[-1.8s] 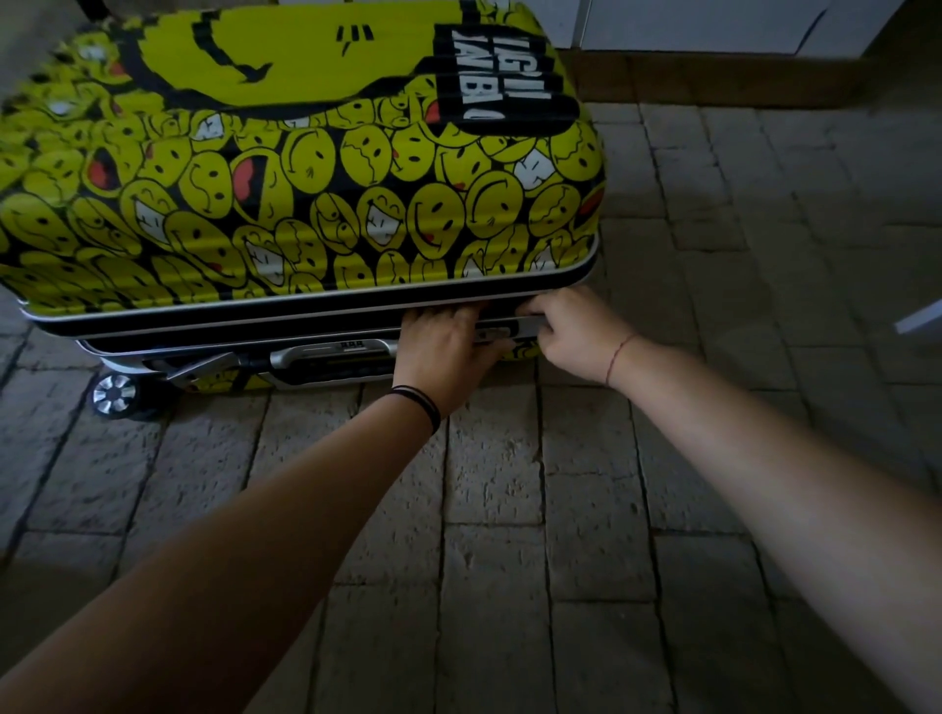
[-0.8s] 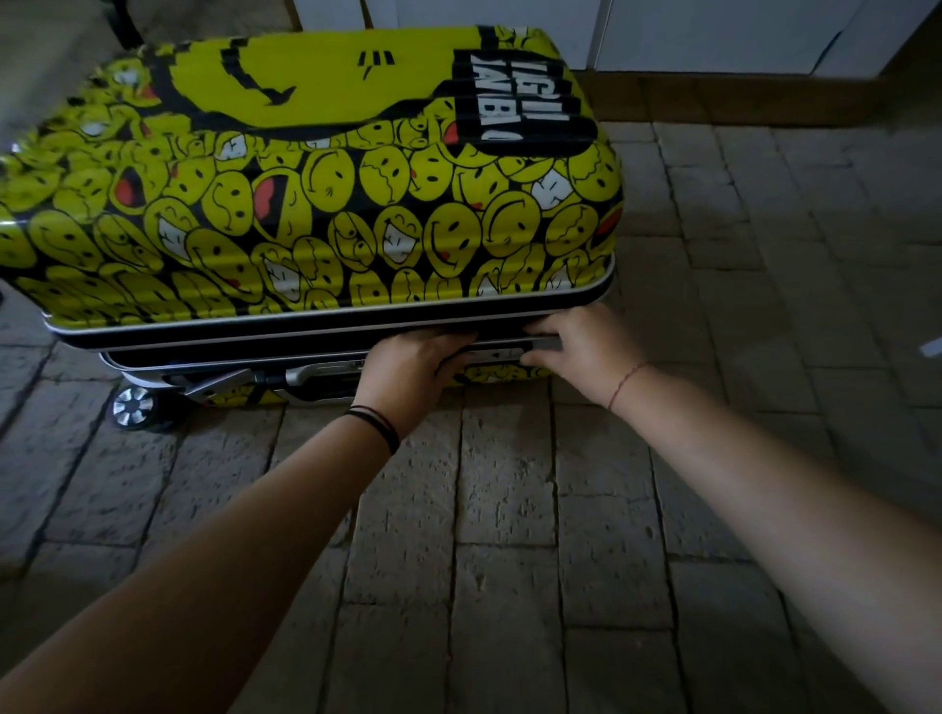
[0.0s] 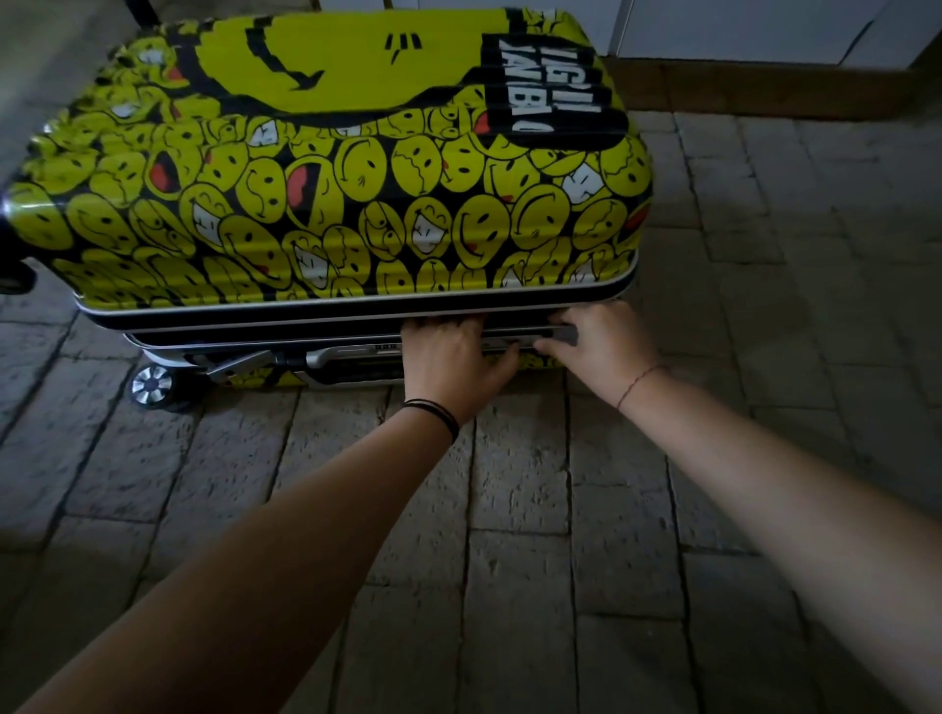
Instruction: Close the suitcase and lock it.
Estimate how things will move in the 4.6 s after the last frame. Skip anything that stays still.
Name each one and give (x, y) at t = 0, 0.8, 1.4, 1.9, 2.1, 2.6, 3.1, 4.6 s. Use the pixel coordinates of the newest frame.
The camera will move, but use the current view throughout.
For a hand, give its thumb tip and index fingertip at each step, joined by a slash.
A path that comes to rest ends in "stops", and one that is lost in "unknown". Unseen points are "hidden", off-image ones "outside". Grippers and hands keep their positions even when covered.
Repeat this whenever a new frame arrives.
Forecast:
yellow smiley-face suitcase: (341, 199) (344, 201) (356, 201) (351, 203) (354, 202) (352, 200) (381, 198) (387, 160)
left hand: (514, 340)/(477, 334) (493, 368)/(477, 300) unknown
right hand: (534, 335)/(549, 312) (540, 351)/(549, 315) (617, 292)/(624, 272) (552, 294)/(601, 240) (522, 349)/(616, 260) (524, 336)/(623, 268) (522, 341)/(621, 271) (612, 278)/(563, 292)

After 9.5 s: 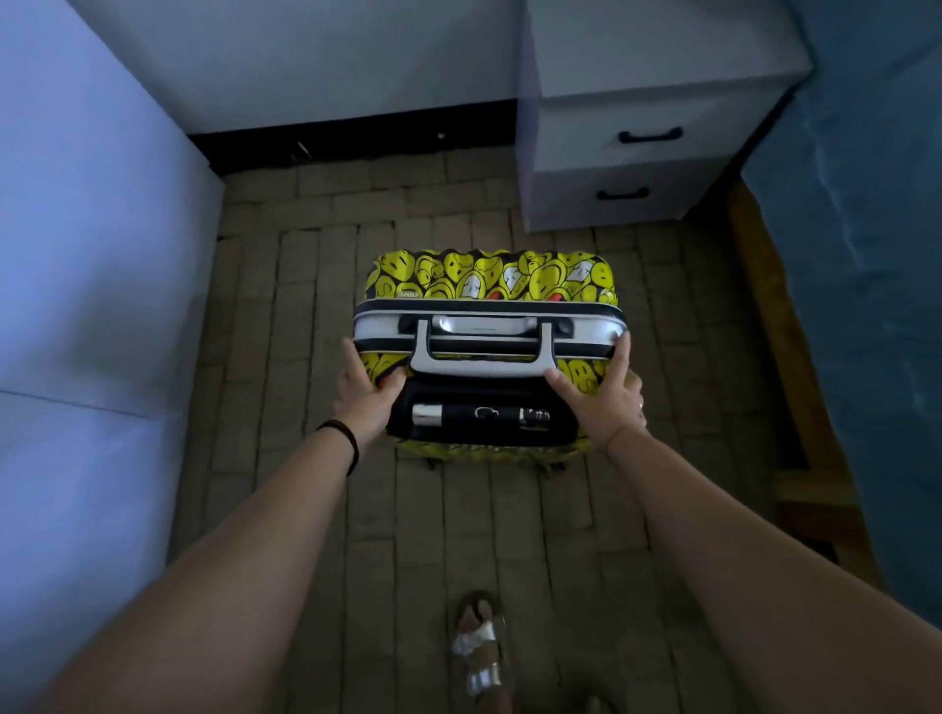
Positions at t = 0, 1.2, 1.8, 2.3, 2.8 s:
yellow smiley-face suitcase: (489, 353) (380, 40) outside outside outside
left hand: (401, 364)/(343, 335) (316, 56)/(276, 47) outside outside outside
right hand: (548, 365)/(626, 330) (426, 42)/(480, 16) outside outside outside

